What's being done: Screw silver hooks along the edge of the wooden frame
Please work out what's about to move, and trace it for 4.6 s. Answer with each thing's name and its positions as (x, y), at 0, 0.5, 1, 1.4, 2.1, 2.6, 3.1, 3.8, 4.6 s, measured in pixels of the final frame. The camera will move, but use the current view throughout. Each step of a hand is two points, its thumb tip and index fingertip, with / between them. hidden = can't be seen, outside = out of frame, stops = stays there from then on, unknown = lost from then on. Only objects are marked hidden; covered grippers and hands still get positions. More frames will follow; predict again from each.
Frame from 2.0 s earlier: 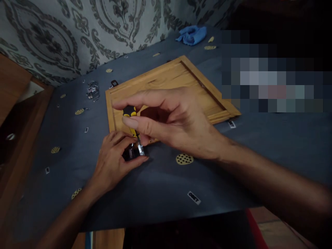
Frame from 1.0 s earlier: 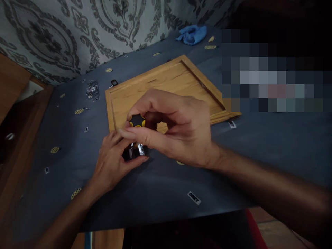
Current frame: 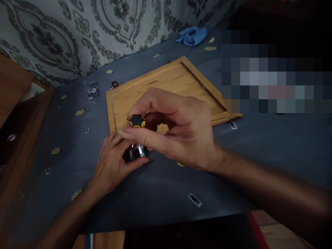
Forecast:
yellow and black screwdriver: (137, 124) (132, 127) (132, 129) (132, 133) (133, 133) (145, 112) (140, 118) (134, 121) (125, 127)
left hand: (147, 154)/(141, 140) (148, 154)/(139, 148) (146, 154)/(136, 143) (147, 154)/(138, 145) (147, 153)/(135, 146) (149, 154)/(139, 143) (147, 154)/(139, 143) (148, 155)/(139, 144) (148, 155)/(141, 143)
right hand: (117, 128)/(134, 128) (117, 120)/(117, 130) (116, 137)/(125, 132) (114, 140)/(126, 139) (113, 137)/(141, 139) (117, 109)/(155, 117) (114, 118)/(148, 124) (110, 130)/(131, 132) (112, 134)/(113, 134)

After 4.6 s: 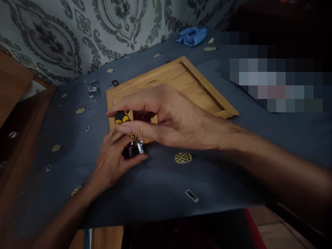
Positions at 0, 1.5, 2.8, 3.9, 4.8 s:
yellow and black screwdriver: (124, 122) (126, 119) (143, 105) (130, 123) (142, 105)
right hand: (112, 128)/(113, 129) (110, 126)/(130, 129) (125, 102)/(143, 117) (122, 126)/(146, 134) (125, 108)/(138, 117)

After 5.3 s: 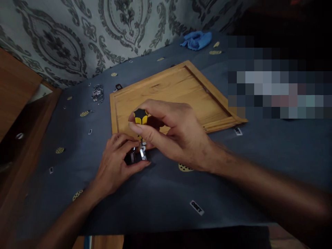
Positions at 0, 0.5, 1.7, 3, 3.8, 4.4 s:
yellow and black screwdriver: (141, 122) (138, 124) (138, 128) (139, 132) stops
right hand: (129, 126)/(135, 130) (124, 128)/(135, 134) (126, 133)/(144, 141) (123, 139)/(136, 141) (125, 134)/(146, 144) (124, 133)/(141, 138)

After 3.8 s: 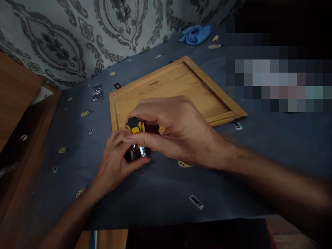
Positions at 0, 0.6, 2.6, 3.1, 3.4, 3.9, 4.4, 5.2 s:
yellow and black screwdriver: (136, 129) (135, 127) (141, 121) (136, 126) (139, 122) (143, 120) (146, 116) (144, 120)
right hand: (121, 130)/(143, 139) (120, 129)/(138, 134) (120, 125)/(141, 125) (117, 131)/(139, 126) (117, 131)/(141, 128) (123, 124)/(138, 126) (127, 119)/(137, 123) (124, 124)/(138, 129)

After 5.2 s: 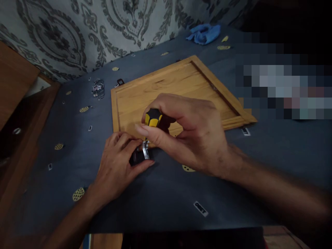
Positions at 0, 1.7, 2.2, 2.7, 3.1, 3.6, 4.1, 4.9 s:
yellow and black screwdriver: (152, 121) (167, 104) stops
right hand: (133, 125)/(147, 131) outside/(240, 242) unknown

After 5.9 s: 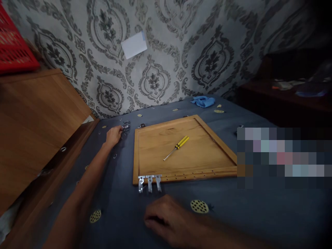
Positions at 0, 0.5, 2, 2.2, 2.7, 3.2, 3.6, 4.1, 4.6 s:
silver metal hook: (124, 129) (122, 134) (138, 207) (137, 215) (138, 217) (139, 218) (139, 217) (146, 194) (153, 189)
left hand: (124, 132)/(122, 129) (123, 135)/(121, 132) (139, 198)/(133, 200) (139, 204)/(135, 207) unknown
right hand: (148, 224)/(148, 233) (148, 223)/(148, 234) (147, 219)/(144, 215) (145, 235)/(148, 236) (144, 240)/(152, 248) (144, 234)/(145, 239) (144, 237)/(151, 245) (147, 207)/(148, 217) (156, 202)/(158, 219)

